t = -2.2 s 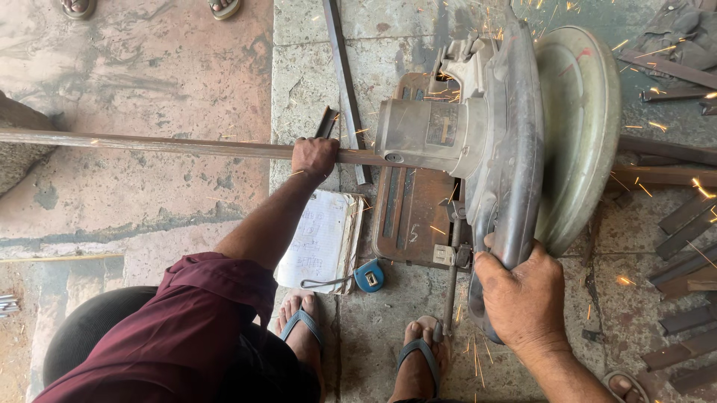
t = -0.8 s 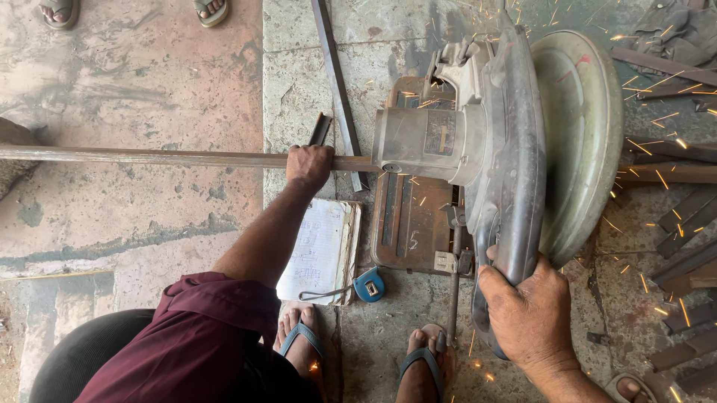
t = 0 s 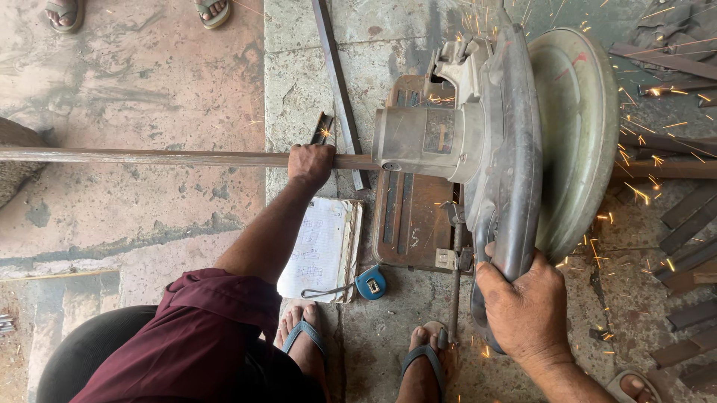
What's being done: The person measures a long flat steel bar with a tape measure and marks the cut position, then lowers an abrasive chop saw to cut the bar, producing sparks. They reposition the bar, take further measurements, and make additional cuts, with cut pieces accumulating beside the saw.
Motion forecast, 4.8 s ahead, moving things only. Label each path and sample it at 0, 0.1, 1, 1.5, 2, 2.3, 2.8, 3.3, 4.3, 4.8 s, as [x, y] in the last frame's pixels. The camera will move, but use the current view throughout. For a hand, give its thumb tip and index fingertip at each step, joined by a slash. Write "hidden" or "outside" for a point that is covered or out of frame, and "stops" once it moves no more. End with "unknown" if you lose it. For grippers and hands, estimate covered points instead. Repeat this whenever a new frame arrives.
long rusty steel bar: [241, 159] [241, 160] [243, 156] [241, 155] [241, 156] [241, 157] [239, 161] [236, 168] [238, 176] [244, 184]
abrasive chop saw: [496, 156] [496, 156] [501, 152] [497, 151] [493, 153] [491, 155] [486, 159] [480, 165] [478, 182] [487, 195]
left hand: [329, 154]/[330, 160] [328, 156]/[329, 161] [331, 156]/[331, 161] [330, 151]/[331, 156] [329, 150]/[330, 156] [329, 151]/[329, 157] [325, 158]/[326, 163] [321, 164]/[321, 169] [319, 172]/[321, 178] [322, 183]/[322, 186]
right hand: [483, 266]/[494, 253] [483, 266]/[496, 252] [489, 266]/[499, 252] [482, 264]/[493, 251] [479, 262]/[491, 248] [477, 264]/[490, 250] [472, 268]/[484, 253] [468, 274]/[480, 259] [463, 296]/[478, 280] [471, 321]/[487, 301]

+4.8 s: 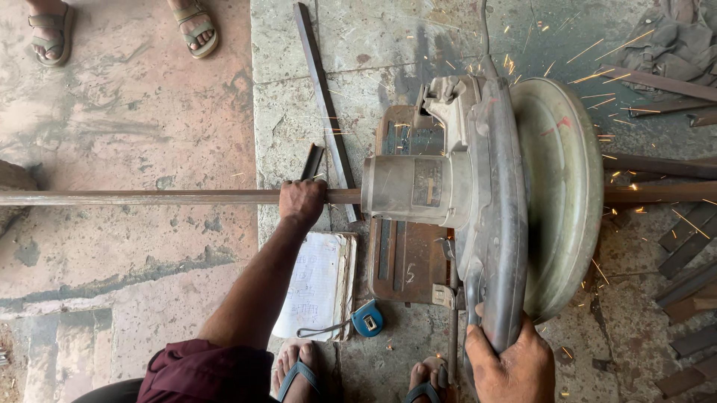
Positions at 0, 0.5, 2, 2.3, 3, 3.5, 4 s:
long rusty steel bar: [241, 197] [244, 205] [252, 221] [251, 222] [253, 213] [254, 205] [255, 203]
abrasive chop saw: [484, 200] [488, 213] [498, 236] [497, 236] [499, 225] [496, 215] [546, 129]
left hand: [320, 193]/[319, 196] [318, 201]/[318, 204] [318, 219]/[318, 220] [315, 218]/[315, 218] [320, 210]/[321, 213] [322, 201]/[323, 204] [323, 201]/[324, 202]
right hand: [474, 328]/[489, 307] [476, 353]/[492, 331] [486, 401]/[511, 366] [483, 400]/[507, 367] [486, 376]/[502, 347] [483, 355]/[498, 330] [613, 266]/[641, 226]

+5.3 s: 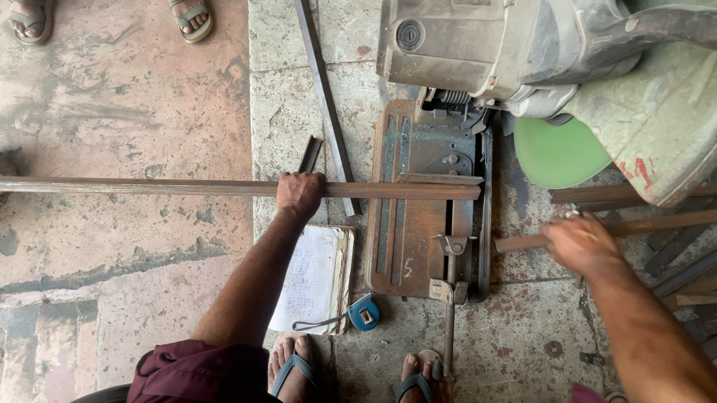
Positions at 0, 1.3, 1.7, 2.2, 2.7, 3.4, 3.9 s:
long rusty steel bar: [241, 188] [240, 179] [242, 204] [241, 188] [240, 183] [243, 173] [243, 177]
short rusty steel bar piece: [611, 229] [633, 260] stops
worn notebook with handwritten pages: [313, 280] [313, 280] [313, 280] [300, 251] [315, 205] stops
left hand: [316, 187]/[318, 190] [295, 176]/[294, 178] [295, 203]/[296, 203] [293, 186]/[294, 189] [301, 188]/[307, 173] [309, 187]/[293, 162] [291, 182]/[294, 170]
right hand: [559, 246]/[551, 239] [325, 326]/[308, 294] [307, 330]/[294, 299] [311, 300]/[302, 266] [334, 250]/[319, 205] [332, 250]/[308, 223] [337, 250]/[308, 219]

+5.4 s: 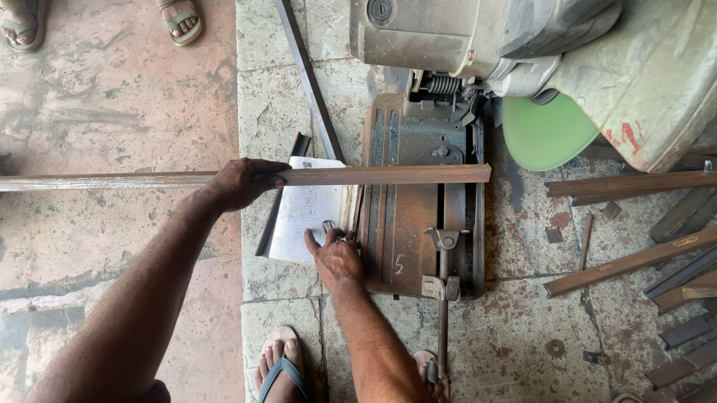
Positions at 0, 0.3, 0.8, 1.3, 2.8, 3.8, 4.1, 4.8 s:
worn notebook with handwritten pages: [315, 210] [315, 210] [321, 214] [321, 226] [316, 249] [310, 247] stops
left hand: [284, 182]/[289, 170] [289, 184]/[292, 170] [297, 194]/[300, 181] [297, 192]/[301, 178] [294, 175]/[296, 164] stops
right hand: [330, 261]/[309, 229] [333, 257]/[308, 226] [303, 259]/[304, 219] [311, 268]/[318, 236] [346, 281]/[355, 312] [323, 281]/[311, 240] [325, 282]/[321, 227] [325, 272]/[305, 237]

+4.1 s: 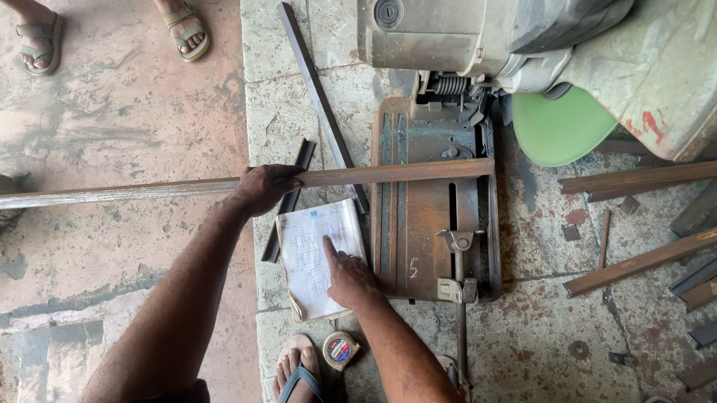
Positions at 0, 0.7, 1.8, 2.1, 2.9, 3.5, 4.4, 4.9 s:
long rusty steel bar: [247, 182] [245, 184] [236, 177] [232, 179] [234, 173] [237, 182] [236, 192] [235, 195]
left hand: [301, 185]/[303, 173] [304, 184]/[306, 172] [298, 178]/[299, 165] [294, 179]/[295, 167] [294, 173]/[294, 162] [294, 182]/[292, 172] [294, 194]/[295, 181] [290, 198]/[291, 185]
right hand: [336, 289]/[330, 234] [336, 279]/[315, 245] [318, 270]/[304, 235] [315, 272]/[301, 235] [317, 266]/[302, 231] [439, 329]/[416, 296] [452, 328]/[446, 321] [444, 333]/[440, 328]

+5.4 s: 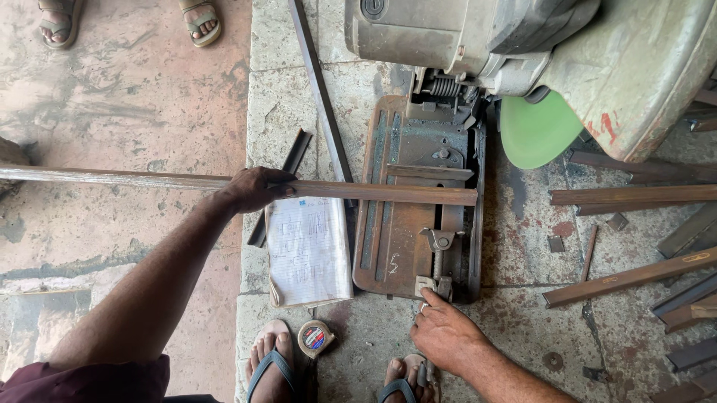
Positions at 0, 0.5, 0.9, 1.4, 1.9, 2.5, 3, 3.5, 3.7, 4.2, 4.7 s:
left hand: [294, 191]/[296, 180] [296, 193]/[297, 181] [297, 193]/[298, 182] [299, 194]/[300, 182] [299, 194]/[299, 181] [299, 193]/[299, 181] [296, 192]/[297, 182] [296, 191]/[297, 180] [296, 191]/[297, 178] [295, 185]/[296, 174] [289, 177]/[290, 166]

